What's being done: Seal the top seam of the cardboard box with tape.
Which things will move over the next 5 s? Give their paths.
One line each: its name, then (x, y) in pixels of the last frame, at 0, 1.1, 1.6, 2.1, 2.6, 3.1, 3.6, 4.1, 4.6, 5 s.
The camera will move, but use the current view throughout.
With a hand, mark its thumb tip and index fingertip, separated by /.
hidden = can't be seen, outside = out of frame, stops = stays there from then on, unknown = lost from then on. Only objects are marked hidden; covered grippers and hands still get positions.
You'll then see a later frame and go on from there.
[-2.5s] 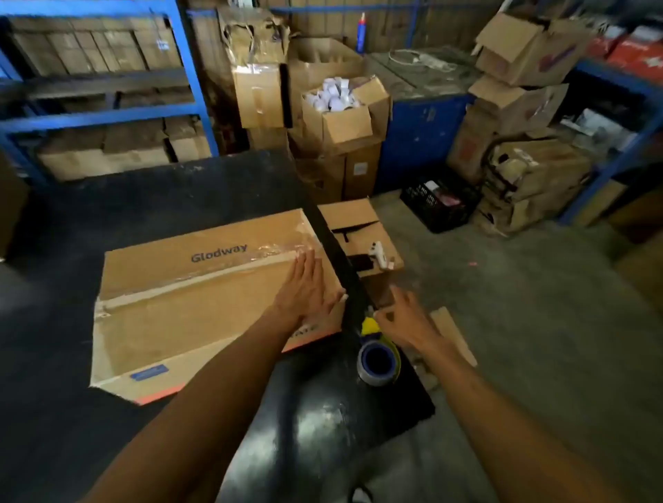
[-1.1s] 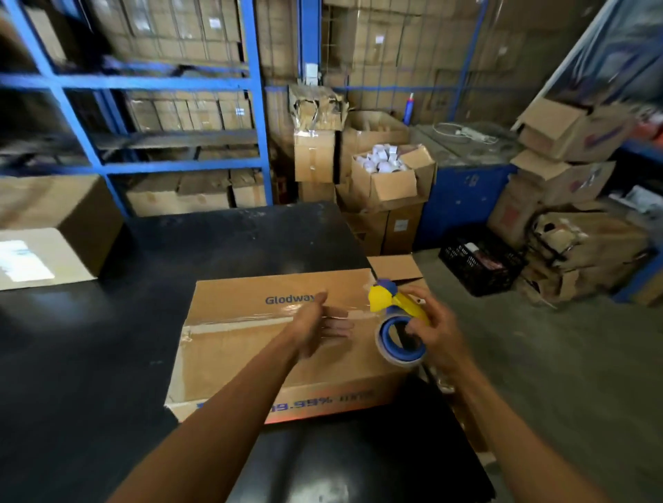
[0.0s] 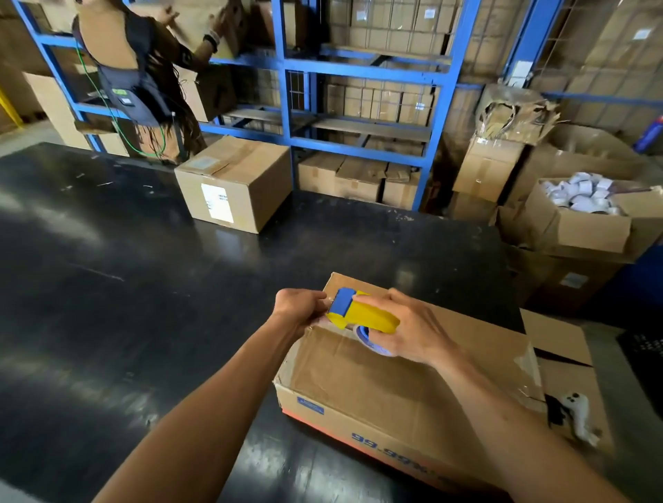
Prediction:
yellow and blue tape dispenser: (367, 319) (381, 334) (378, 336) (379, 336) (442, 364) (445, 367) (513, 388) (508, 386) (553, 396) (586, 412)
left hand: (326, 305)/(327, 300) (296, 317)/(304, 314) (322, 310)/(315, 295) (329, 332)/(327, 305) (334, 334)/(328, 305) (425, 388)/(408, 344) (421, 392)/(407, 348) (506, 442)/(460, 361) (506, 444)/(460, 363) (581, 479)/(520, 380)
right hand: (369, 332)/(358, 294) (373, 341)/(369, 311) (372, 342)/(367, 313) (374, 341)/(373, 322) (436, 373)/(430, 343) (439, 371)/(427, 342) (509, 398)/(488, 361) (505, 395)/(486, 362) (553, 410)/(526, 372) (585, 422)/(555, 384)

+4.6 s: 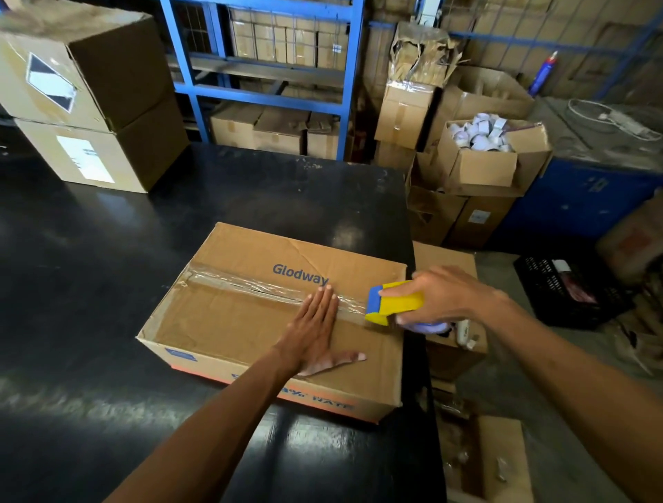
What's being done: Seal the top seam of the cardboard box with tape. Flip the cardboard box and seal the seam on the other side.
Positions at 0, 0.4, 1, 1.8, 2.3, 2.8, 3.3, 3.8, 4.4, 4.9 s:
brown Glodway cardboard box: (275, 314) (275, 314) (275, 314) (279, 305) (291, 323) (274, 341) (268, 350) stops
yellow and blue tape dispenser: (400, 306) (430, 315) (444, 330) (446, 311) (342, 330) (320, 400) (277, 482) (227, 471) (274, 460) (278, 448)
left hand: (363, 354)/(333, 291) (418, 369)/(382, 298) (410, 361)/(390, 303) (401, 328)/(375, 289) (308, 411)/(333, 360) (287, 440)/(307, 377) (210, 377)/(258, 438) (203, 436)/(215, 433) (162, 415)/(167, 411) (169, 415)/(157, 389)
right hand: (397, 317)/(382, 289) (427, 323)/(411, 296) (442, 344)/(425, 315) (441, 313)/(446, 287) (334, 320)/(348, 290) (308, 392)/(328, 349) outside/(267, 441) outside/(219, 437) (271, 496)/(264, 434) (273, 484)/(264, 427)

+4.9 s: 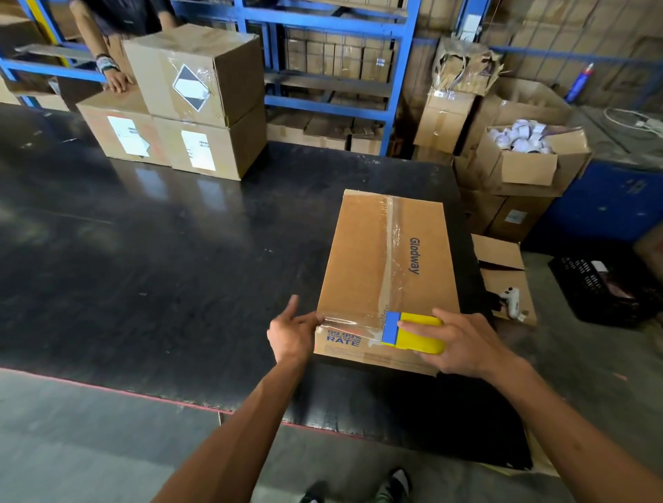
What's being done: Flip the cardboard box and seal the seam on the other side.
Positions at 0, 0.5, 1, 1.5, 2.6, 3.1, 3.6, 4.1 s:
yellow and blue tape dispenser: (414, 334) (411, 333) (410, 333) (460, 345) (477, 342) (500, 348) (490, 340) (508, 333)
left hand: (322, 317)/(307, 303) (353, 325)/(366, 296) (354, 332)/(365, 303) (355, 331)/(365, 303) (416, 341)/(420, 307) (417, 340)/(425, 305) (469, 348)/(452, 307) (460, 345)/(455, 331)
right hand: (415, 355)/(400, 323) (411, 352)/(396, 322) (412, 357)/(398, 328) (468, 367)/(450, 331) (486, 360)/(463, 330) (509, 371)/(491, 337) (502, 370)/(485, 337) (524, 371)/(509, 335)

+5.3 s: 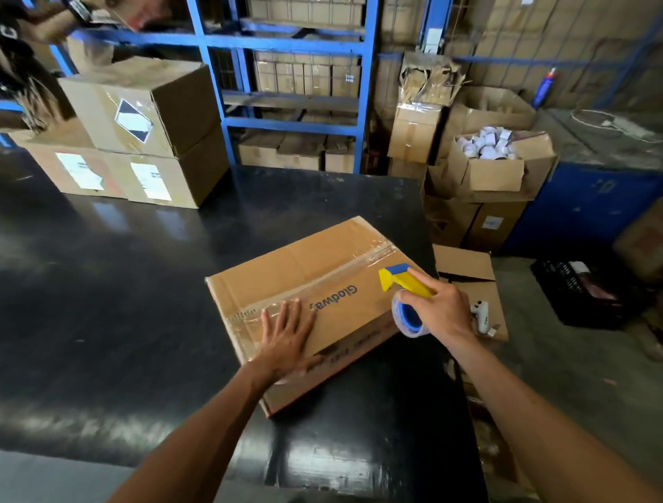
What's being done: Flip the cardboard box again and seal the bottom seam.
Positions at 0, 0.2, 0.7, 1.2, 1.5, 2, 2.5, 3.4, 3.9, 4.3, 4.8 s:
brown Glodway cardboard box: (316, 306) (289, 302) (278, 298) (271, 293) (280, 293) (346, 290) stops
yellow and blue tape dispenser: (407, 298) (400, 295) (404, 294) (412, 287) (420, 294) (412, 296) (421, 314) (364, 326) (339, 325) (336, 321) (332, 321)
left hand: (327, 354)/(312, 305) (256, 347)/(266, 292) (350, 339)/(343, 284) (366, 330)/(338, 281) (362, 341)/(343, 290) (360, 360)/(362, 310) (371, 342)/(361, 304) (326, 312)/(339, 313) (314, 304)/(321, 305) (310, 300)/(318, 304) (296, 304)/(306, 305)
right hand: (399, 290)/(409, 269) (394, 286)/(405, 265) (397, 286)/(413, 266) (407, 276)/(424, 260) (414, 285)/(431, 267) (408, 287)/(419, 271) (416, 312)/(424, 285) (369, 347)/(358, 308) (343, 351)/(330, 307) (335, 341)/(331, 298) (332, 340)/(328, 298)

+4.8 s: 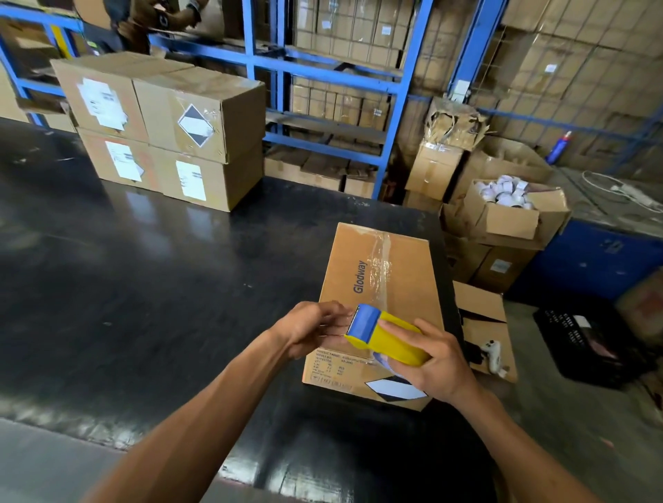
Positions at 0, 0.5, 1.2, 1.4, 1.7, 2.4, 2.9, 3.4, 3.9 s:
yellow and blue tape dispenser: (386, 337) (372, 349) (397, 360) (395, 358) (391, 357) (413, 361) (451, 369) (457, 367) (466, 371)
left hand: (346, 317)/(355, 318) (330, 336)/(339, 334) (308, 342)/(304, 327) (309, 342)/(298, 327) (319, 348)/(328, 319) (346, 359)/(352, 329) (376, 373)/(395, 338) (408, 369)/(416, 342) (406, 368)/(416, 345)
right hand: (385, 355)/(384, 315) (372, 373)/(364, 330) (403, 384)/(386, 345) (403, 386)/(386, 354) (401, 381)/(383, 350) (423, 391)/(404, 358) (458, 405)/(437, 359) (459, 391)/(439, 355) (465, 396)/(446, 361)

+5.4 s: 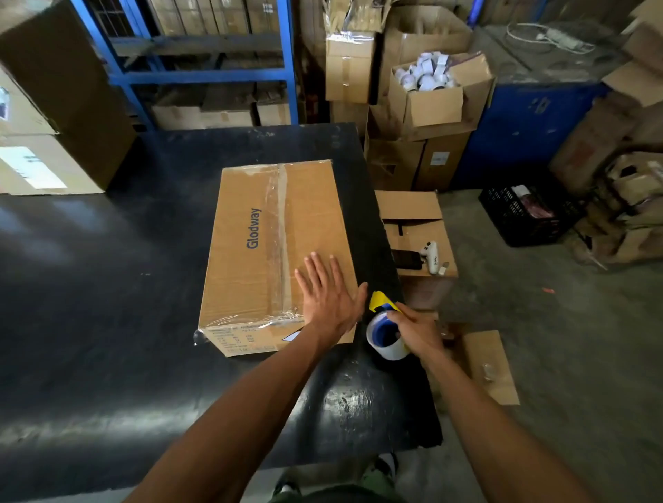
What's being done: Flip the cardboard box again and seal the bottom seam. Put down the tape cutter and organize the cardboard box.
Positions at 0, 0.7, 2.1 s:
brown Glodway cardboard box: (277, 257) (277, 257) (245, 264)
left hand: (364, 282)/(329, 255) (355, 293)/(321, 261) (227, 301)/(209, 259)
right hand: (389, 314)/(392, 305) (368, 258)/(380, 242) (285, 272)/(311, 242)

